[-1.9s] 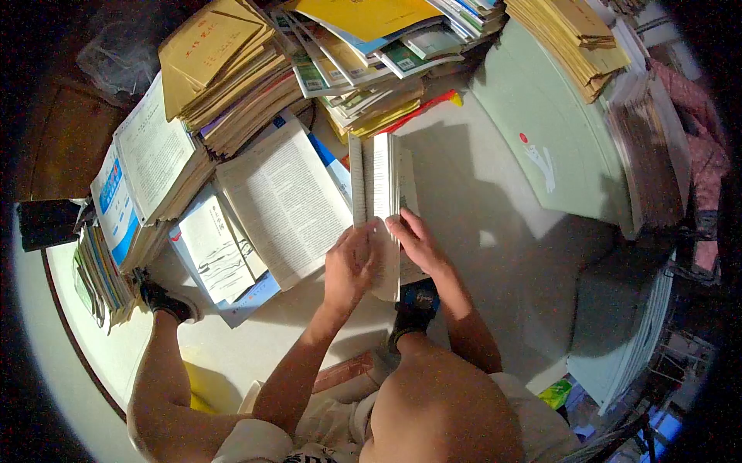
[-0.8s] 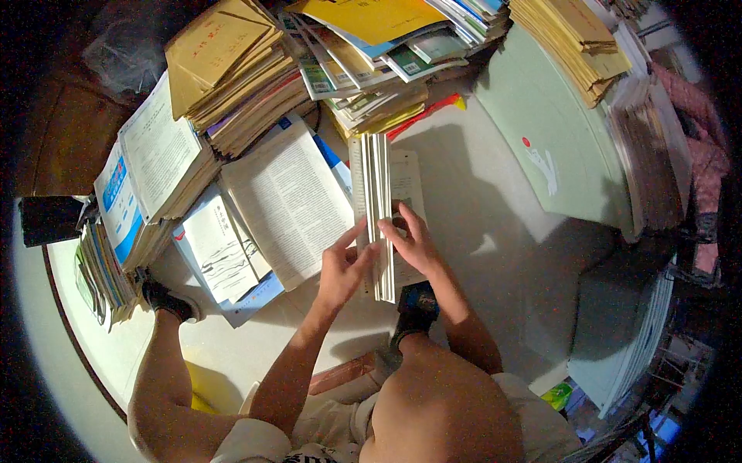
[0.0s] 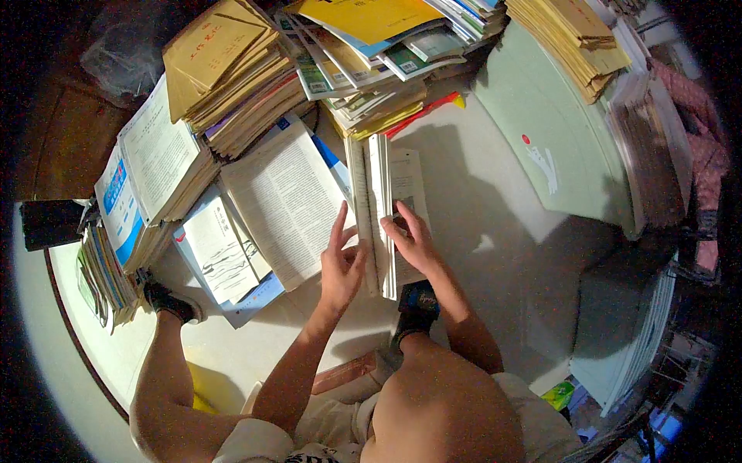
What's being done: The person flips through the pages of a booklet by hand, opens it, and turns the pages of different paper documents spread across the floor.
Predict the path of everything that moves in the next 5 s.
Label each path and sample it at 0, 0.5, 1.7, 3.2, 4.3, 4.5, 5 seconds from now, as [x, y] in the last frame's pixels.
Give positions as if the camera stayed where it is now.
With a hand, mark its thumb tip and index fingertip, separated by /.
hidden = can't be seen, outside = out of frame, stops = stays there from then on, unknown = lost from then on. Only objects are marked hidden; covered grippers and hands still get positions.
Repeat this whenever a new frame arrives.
left hand: [365, 242]/[358, 215] [369, 245]/[363, 224] [364, 242]/[349, 211] [361, 246]/[355, 225] [353, 240]/[347, 213] [365, 248]/[365, 232] [372, 247]/[365, 225]
right hand: [383, 222]/[388, 207] [376, 226]/[383, 206] [374, 225]/[379, 203] [366, 230]/[375, 201] [369, 235]/[373, 200] [369, 233]/[376, 201] [373, 226]/[377, 202]

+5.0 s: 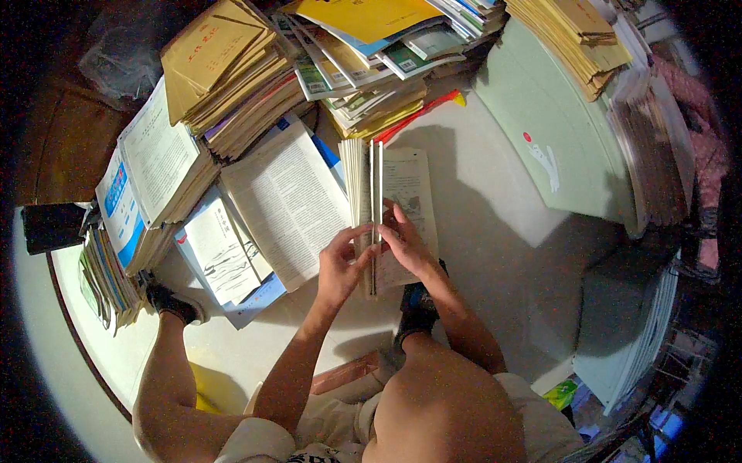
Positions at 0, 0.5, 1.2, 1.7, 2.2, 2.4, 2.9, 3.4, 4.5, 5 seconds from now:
right hand: [376, 226]/[379, 202] [378, 224]/[384, 191] [384, 223]/[394, 189] [370, 232]/[384, 196] [378, 234]/[383, 194] [371, 232]/[384, 193] [386, 228]/[394, 191] [376, 237]/[381, 206] [377, 237]/[378, 205] [380, 229]/[387, 198]

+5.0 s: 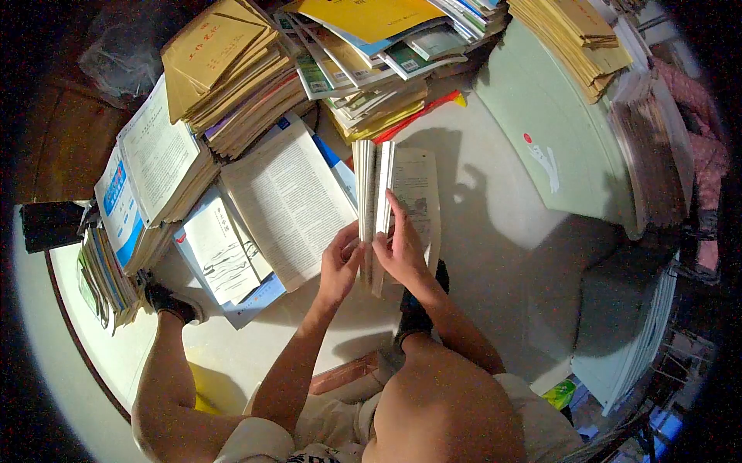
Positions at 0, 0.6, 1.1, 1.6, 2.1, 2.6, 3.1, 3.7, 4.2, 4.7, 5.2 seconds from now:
thick illustrated paper booklet: [380, 208] [382, 208] [386, 206] [388, 206] [387, 206] [387, 206] [389, 204] [398, 198] [446, 181] [467, 205] [464, 219]
left hand: [365, 245]/[361, 223] [364, 246]/[360, 223] [371, 248]/[366, 224] [372, 247]/[366, 225] [371, 247]/[366, 225] [371, 247]/[365, 226] [373, 249]/[366, 227] [389, 236]/[382, 220] [384, 235]/[381, 202] [439, 214]/[413, 191] [437, 217]/[409, 189]
right hand: [381, 229]/[388, 198] [378, 235]/[381, 203] [376, 232]/[382, 206] [382, 233]/[379, 208] [376, 234]/[380, 208] [377, 233]/[382, 208] [372, 232]/[383, 207] [387, 230]/[398, 200] [460, 210]/[471, 189] [472, 222]/[478, 204] [460, 225]/[464, 211]

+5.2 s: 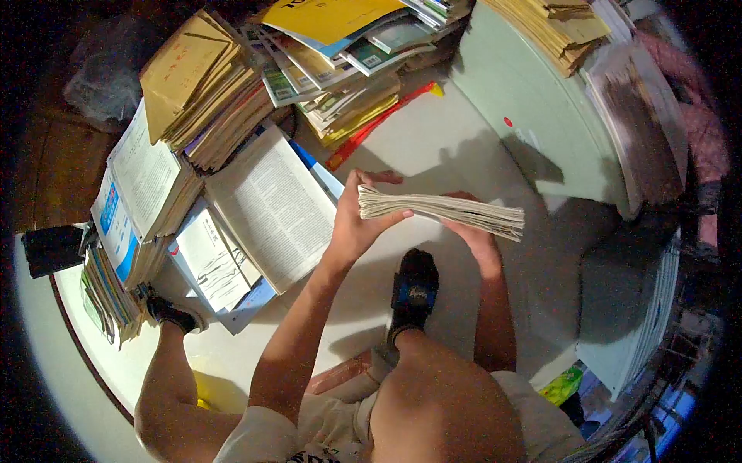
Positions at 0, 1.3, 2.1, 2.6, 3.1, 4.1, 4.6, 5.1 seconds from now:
thick illustrated paper booklet: [441, 211] [431, 173] stops
stack of printed text papers: [274, 208] [274, 208] [276, 206] [274, 211] [258, 227] [243, 232] stops
left hand: [409, 211]/[378, 185] [396, 225]/[388, 211] [255, 249]/[229, 236] [254, 254]/[239, 246] [246, 276]/[219, 261] [282, 243]/[287, 244] [284, 245]/[288, 246] [280, 250]/[283, 246]
right hand: [441, 217]/[444, 203] [470, 184]/[476, 178] [314, 209]/[325, 179] [307, 221]/[316, 192] [310, 231]/[307, 203] [290, 249]/[281, 234] [294, 237]/[291, 215] [283, 255]/[282, 233]

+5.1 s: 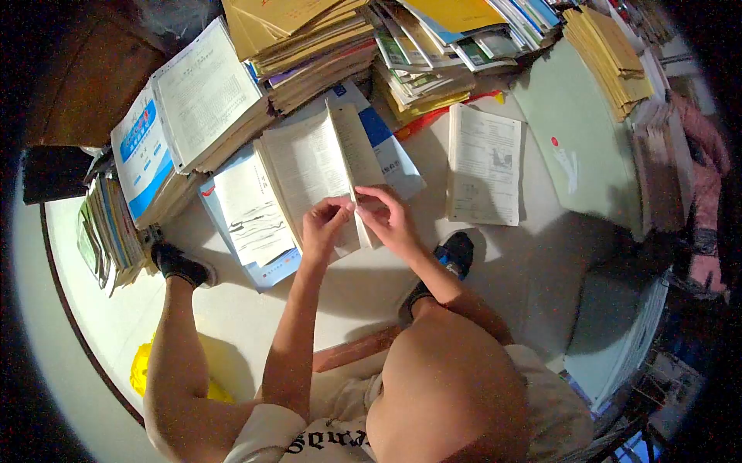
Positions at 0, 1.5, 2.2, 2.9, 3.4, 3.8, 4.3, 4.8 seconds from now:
large folded printed sheet: [349, 170] [342, 172] [364, 176] [419, 187] [474, 188] [472, 189] [481, 175] [507, 213]
left hand: [349, 207]/[350, 205] [290, 219]/[304, 215] [258, 203]/[274, 196] [341, 208]/[333, 199] [484, 239]/[489, 227] [470, 233]/[474, 217] [456, 235]/[467, 213] [454, 238]/[434, 214]
right hand: [359, 211]/[360, 189] [410, 165]/[398, 154] [469, 170]/[465, 159] [501, 172]/[503, 170] [521, 182]/[509, 173] [515, 171]/[517, 166] [525, 157]/[522, 150] [532, 211]/[527, 201]

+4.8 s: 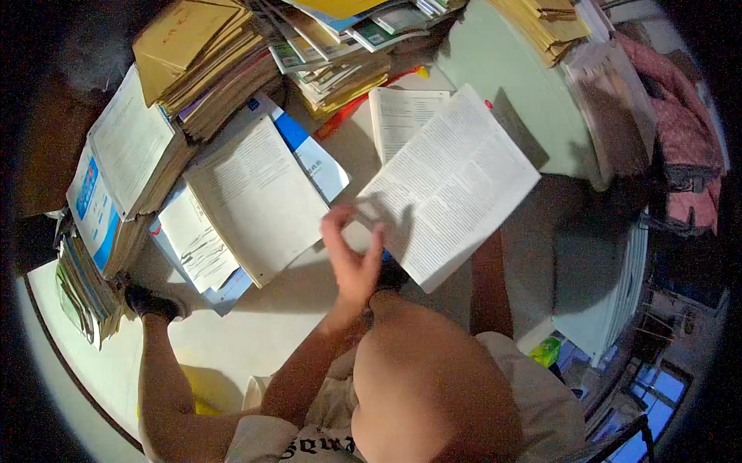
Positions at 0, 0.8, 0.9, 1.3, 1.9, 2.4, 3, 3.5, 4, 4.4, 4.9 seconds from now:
large folded printed sheet: [446, 188] [360, 217] [351, 204] [392, 150] [395, 152] [377, 163] [363, 165] stops
printed exam sheet: hidden hidden hidden hidden hidden hidden hidden [245, 194] [248, 195] [248, 195] [231, 203]
left hand: [378, 228]/[352, 209] [299, 200]/[307, 198] [268, 191]/[307, 193] [304, 203]/[316, 187] [363, 200]/[357, 199] [324, 222]/[325, 217] [268, 222]/[263, 211] [222, 236]/[210, 227] [224, 233]/[211, 226] [224, 234]/[210, 225] [217, 232]/[216, 221]
right hand: [471, 181]/[466, 171] [423, 209]/[419, 200] [421, 206]/[420, 197] [435, 185]/[435, 177] [436, 188]/[437, 176] [439, 188]/[447, 182] [413, 185]/[420, 165] [281, 229]/[268, 213] [243, 254]/[239, 229] [250, 243]/[246, 226] [240, 262]/[233, 250]

